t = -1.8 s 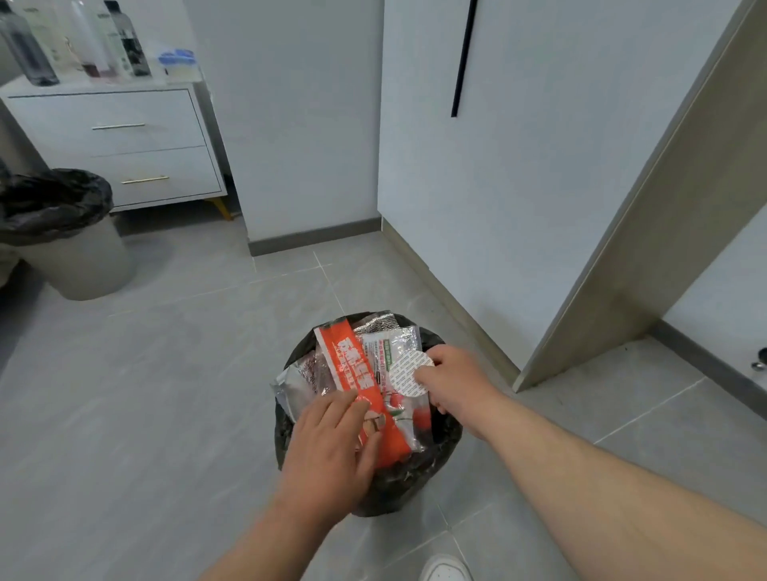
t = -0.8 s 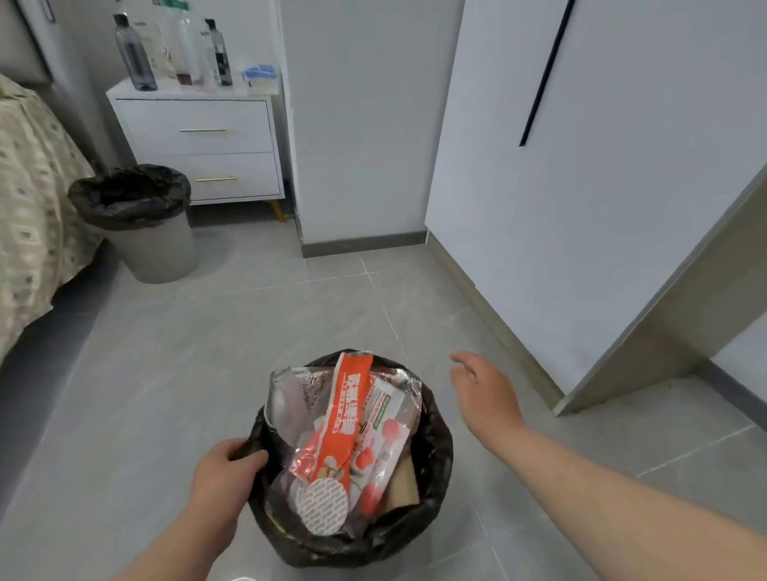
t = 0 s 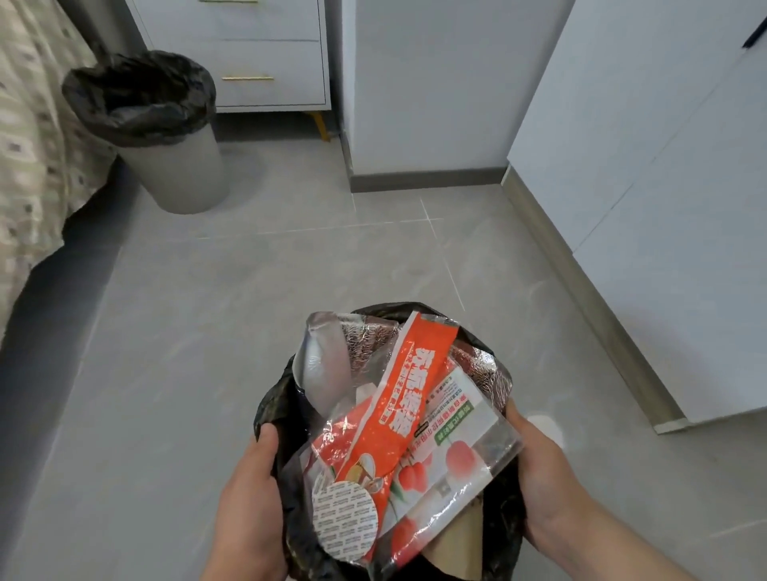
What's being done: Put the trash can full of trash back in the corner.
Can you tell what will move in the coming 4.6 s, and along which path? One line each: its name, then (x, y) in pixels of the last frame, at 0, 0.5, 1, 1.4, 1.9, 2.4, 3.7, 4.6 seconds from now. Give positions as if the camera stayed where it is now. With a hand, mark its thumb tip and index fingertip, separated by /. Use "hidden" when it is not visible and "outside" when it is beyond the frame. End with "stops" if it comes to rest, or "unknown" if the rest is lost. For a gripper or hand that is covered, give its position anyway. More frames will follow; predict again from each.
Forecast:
small trash can with black liner: (392, 461) hidden hidden hidden hidden hidden outside outside
orange and silver plastic wrappers: (401, 425) hidden hidden hidden hidden hidden outside outside
round white foil seal: (344, 520) hidden hidden hidden hidden hidden outside outside

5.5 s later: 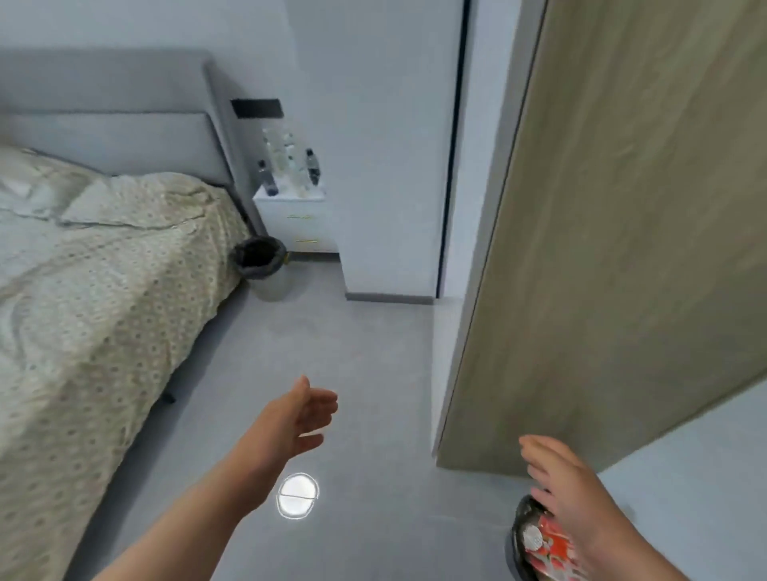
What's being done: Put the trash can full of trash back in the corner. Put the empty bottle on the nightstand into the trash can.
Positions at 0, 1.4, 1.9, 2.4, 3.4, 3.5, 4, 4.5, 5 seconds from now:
dark bottle with black cap: (267, 178) (267, 178) (267, 178) (267, 178) (263, 170) (259, 170) (221, 205) (249, 252) hidden
clear bottle with white cap: hidden (291, 171) (291, 171) (291, 171) (285, 166) (278, 166) (241, 187) (253, 233) (257, 238)

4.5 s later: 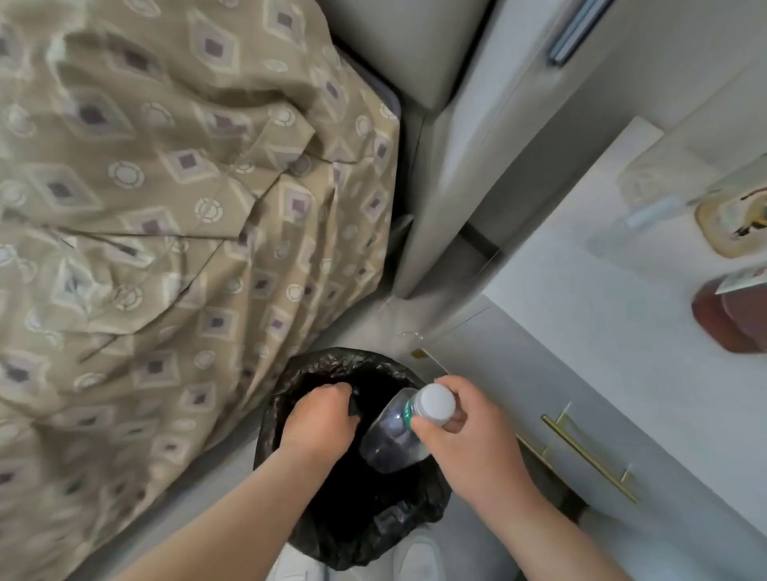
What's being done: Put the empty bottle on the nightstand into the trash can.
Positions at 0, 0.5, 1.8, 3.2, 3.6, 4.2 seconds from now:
dark bottle with black cap: (354, 410) hidden (335, 415) stops
clear bottle with white cap: (401, 431) (402, 430) (383, 428) stops
clear bottle with reddish residue: (733, 309) (733, 309) (733, 309) hidden (284, 419) (336, 442)
dark bottle with black cap: outside outside outside outside (512, 454) (412, 469)
left hand: (355, 412)/(348, 406) (329, 406)/(336, 405) (366, 514)/(327, 382) unknown
right hand: (411, 423)/(424, 394) (412, 431)/(426, 405) (414, 448)/(410, 428) outside (599, 500)/(655, 444) (419, 467)/(432, 451)

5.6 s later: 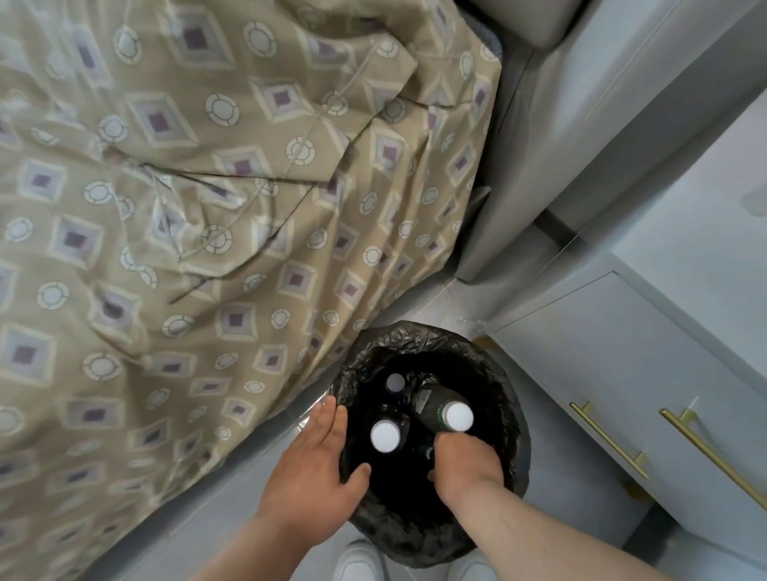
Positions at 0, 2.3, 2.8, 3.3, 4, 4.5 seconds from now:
dark bottle with black cap: (428, 458) hidden (444, 454) (444, 454) hidden hidden
clear bottle with green label: hidden hidden hidden hidden (431, 438) (429, 412)
clear bottle with bird label: hidden hidden hidden hidden (506, 439) (461, 428)

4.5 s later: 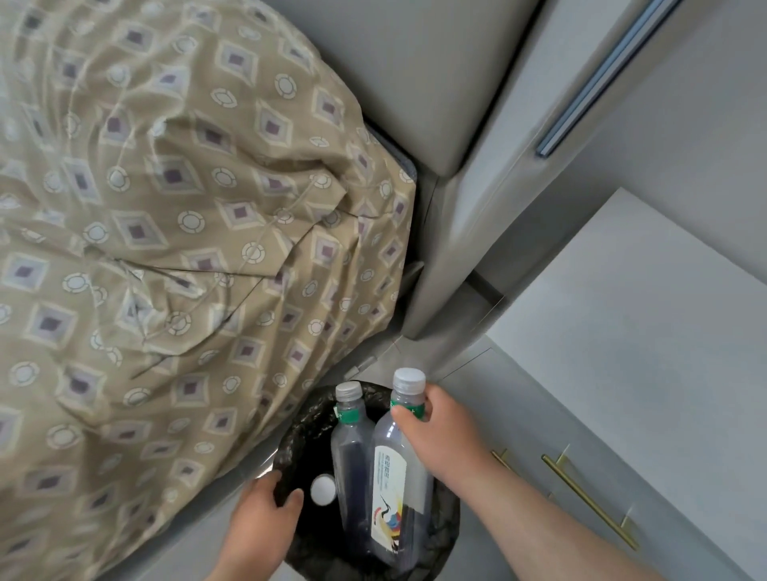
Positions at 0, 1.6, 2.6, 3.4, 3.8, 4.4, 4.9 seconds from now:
gray trash can with black liner: (366, 489) hidden hidden (293, 560) (294, 558) outside hidden
clear bottle with reddish residue: (322, 492) hidden hidden (268, 530) (268, 529) (269, 559) outside
clear bottle with green label: (352, 467) hidden hidden (277, 515) (280, 511) (278, 558) hidden
clear bottle with bird label: (399, 479) hidden hidden (333, 512) (336, 509) (354, 541) hidden

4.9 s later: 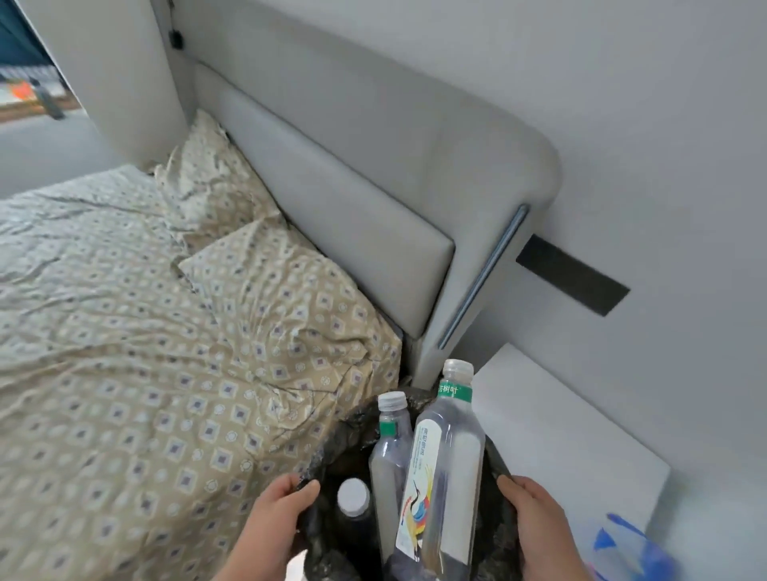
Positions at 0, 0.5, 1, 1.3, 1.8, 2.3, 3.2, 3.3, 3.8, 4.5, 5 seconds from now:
gray trash can with black liner: (407, 503) (482, 462) outside hidden hidden hidden hidden hidden hidden hidden hidden
clear bottle with reddish residue: (355, 509) (396, 412) outside hidden hidden hidden hidden hidden hidden hidden hidden
clear bottle with green label: (391, 479) (457, 397) outside hidden hidden hidden hidden hidden hidden hidden hidden
clear bottle with bird label: (441, 479) (555, 424) hidden hidden hidden hidden hidden hidden hidden hidden hidden
left hand: (321, 488)/(320, 491) (362, 348)/(389, 346) (473, 521)/outside unknown
right hand: (493, 481)/(487, 493) (671, 461)/(645, 475) unknown

